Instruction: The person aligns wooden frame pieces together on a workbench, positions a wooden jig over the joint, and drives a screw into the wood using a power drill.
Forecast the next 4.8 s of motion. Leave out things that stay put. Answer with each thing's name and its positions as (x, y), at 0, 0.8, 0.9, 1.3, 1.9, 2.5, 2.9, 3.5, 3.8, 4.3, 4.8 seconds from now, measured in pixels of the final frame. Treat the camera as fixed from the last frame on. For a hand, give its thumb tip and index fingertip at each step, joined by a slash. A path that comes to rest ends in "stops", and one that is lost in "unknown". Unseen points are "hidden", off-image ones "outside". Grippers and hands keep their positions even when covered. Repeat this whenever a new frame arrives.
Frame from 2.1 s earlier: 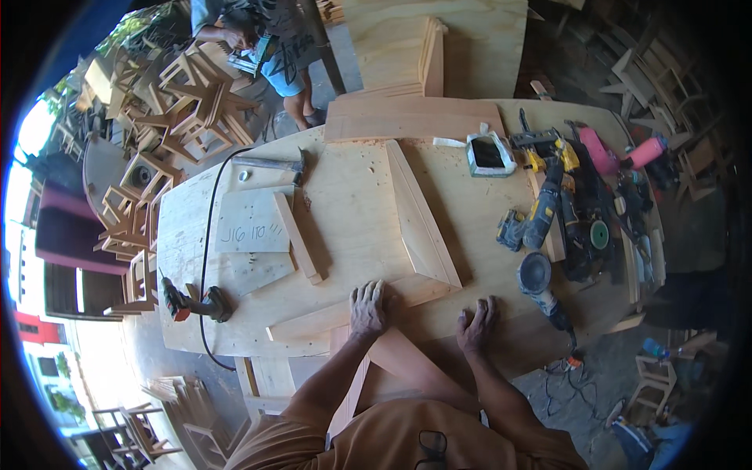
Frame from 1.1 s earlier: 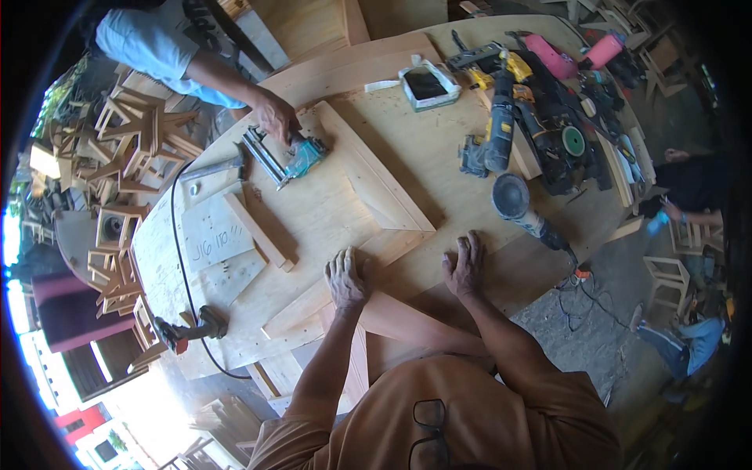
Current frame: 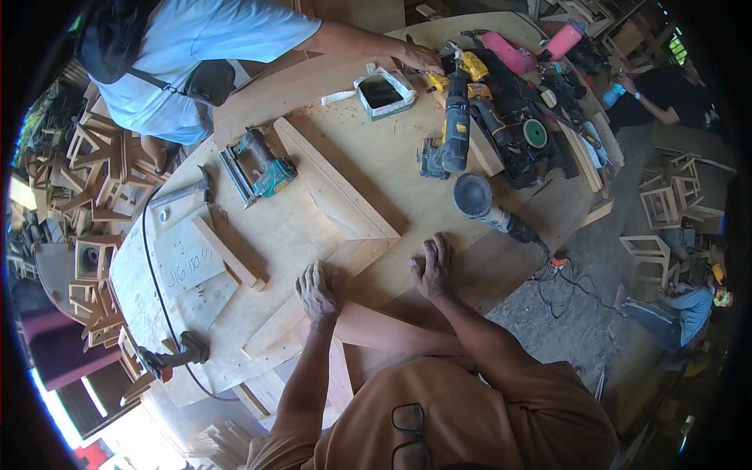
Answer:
teal nail gun: (259, 168) (259, 168) (259, 168) (259, 168) (259, 168) (259, 168) (259, 168) (259, 168) (256, 163) (251, 168) (345, 51)
left hand: (336, 277)/(319, 262) (340, 274)/(324, 261) (341, 273)/(322, 260) (297, 224)/(314, 225) (400, 358)/(439, 348) outside (337, 274)/(341, 278) (278, 209)/(259, 190) (281, 193)/(271, 157) (275, 187)/(267, 159) (337, 91)/(356, 59)
right hand: (413, 260)/(426, 242) (416, 260)/(428, 244) (417, 259)/(427, 244) (384, 319)/(378, 310) (376, 379)/(368, 373) (398, 323)/(400, 322) (433, 256)/(440, 250) (431, 250)/(439, 236) (429, 250)/(439, 237) (424, 252)/(437, 236) (422, 256)/(434, 240)

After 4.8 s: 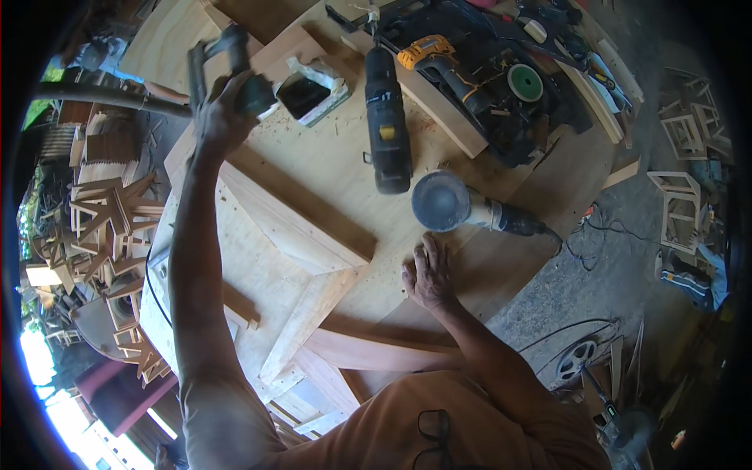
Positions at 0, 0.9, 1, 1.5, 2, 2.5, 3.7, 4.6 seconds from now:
teal nail gun: (229, 78) hidden hidden hidden (365, 42) stops
black and orange cordless drill: (206, 396) (206, 396) (206, 396) (206, 396) (206, 396) (206, 396) (207, 396) (245, 396)
left hand: (250, 118)/(252, 74) (364, 36)/(381, 23) (345, 45)/(355, 23) (329, 339)/(309, 328) (353, 360)/(325, 354) (345, 361)/(321, 350) (208, 376)/(208, 378) (245, 387)/(240, 387)
right hand: (405, 267)/(415, 248) (406, 270)/(414, 252) (408, 268)/(415, 251) (414, 258)/(420, 242) (358, 317)/(343, 301) (337, 337)/(317, 316) unknown

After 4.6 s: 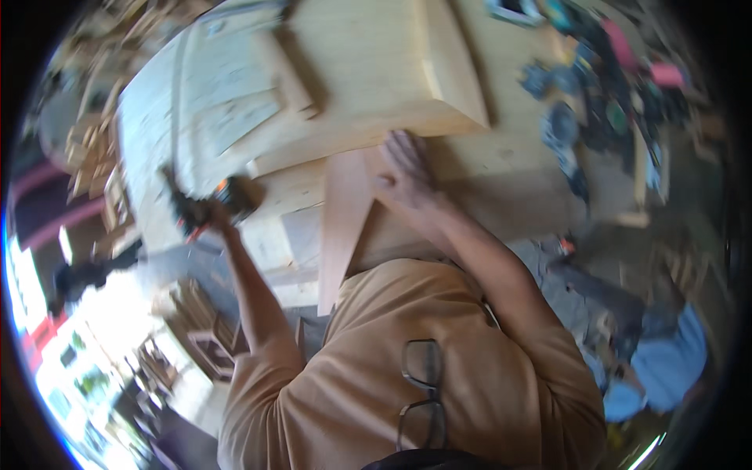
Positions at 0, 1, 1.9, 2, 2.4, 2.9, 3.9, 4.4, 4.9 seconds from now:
plywood jig with handwriting and a wooden strip: (241, 65) (241, 65) (304, 83) (335, 88) (402, 184) (373, 181) stops
left hand: (207, 203)/(200, 201) (311, 98)/(287, 104) (409, 188)/(391, 158) (430, 203)/(409, 170) (322, 205)/(308, 205) (327, 197)/(318, 202) (325, 199)/(320, 203) (236, 218)/(220, 227) (205, 200)/(191, 196)
right hand: (378, 177)/(382, 142) (382, 177)/(386, 142) (358, 119)/(368, 96) (378, 121)/(388, 100) (454, 193)/(457, 188) (416, 170)/(432, 171) (411, 175)/(432, 168) (413, 172)/(435, 165) (407, 173)/(426, 163)

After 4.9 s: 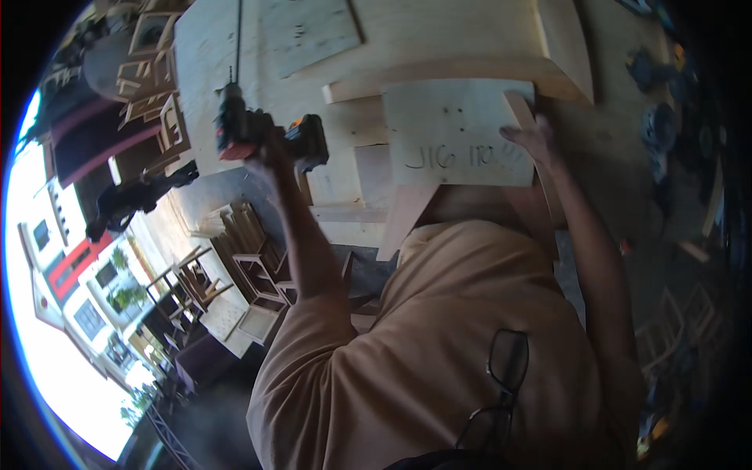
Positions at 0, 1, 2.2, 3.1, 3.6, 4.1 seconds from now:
black and orange cordless drill: (263, 134) (413, 135) stops
left hand: (270, 123)/(253, 118) (427, 160)/(420, 127) stops

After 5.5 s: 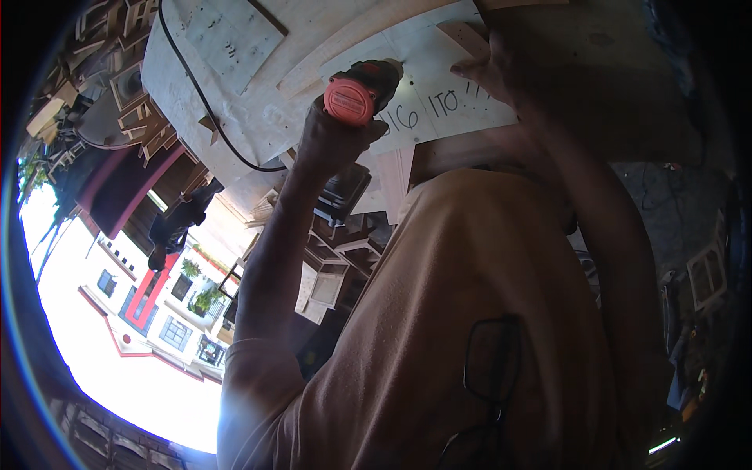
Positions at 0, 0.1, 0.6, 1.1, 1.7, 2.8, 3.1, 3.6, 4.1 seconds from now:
black and orange cordless drill: (354, 109) (355, 113) (356, 141) (363, 136) (365, 139) (366, 136) (369, 135) stops
left hand: (377, 135)/(367, 104) (375, 139)/(365, 106) (373, 160)/(363, 127) (377, 153)/(371, 119) (385, 158)/(375, 120) (384, 154)/(379, 116) (386, 152)/(381, 116) (388, 152)/(382, 120) (381, 150)/(375, 126)

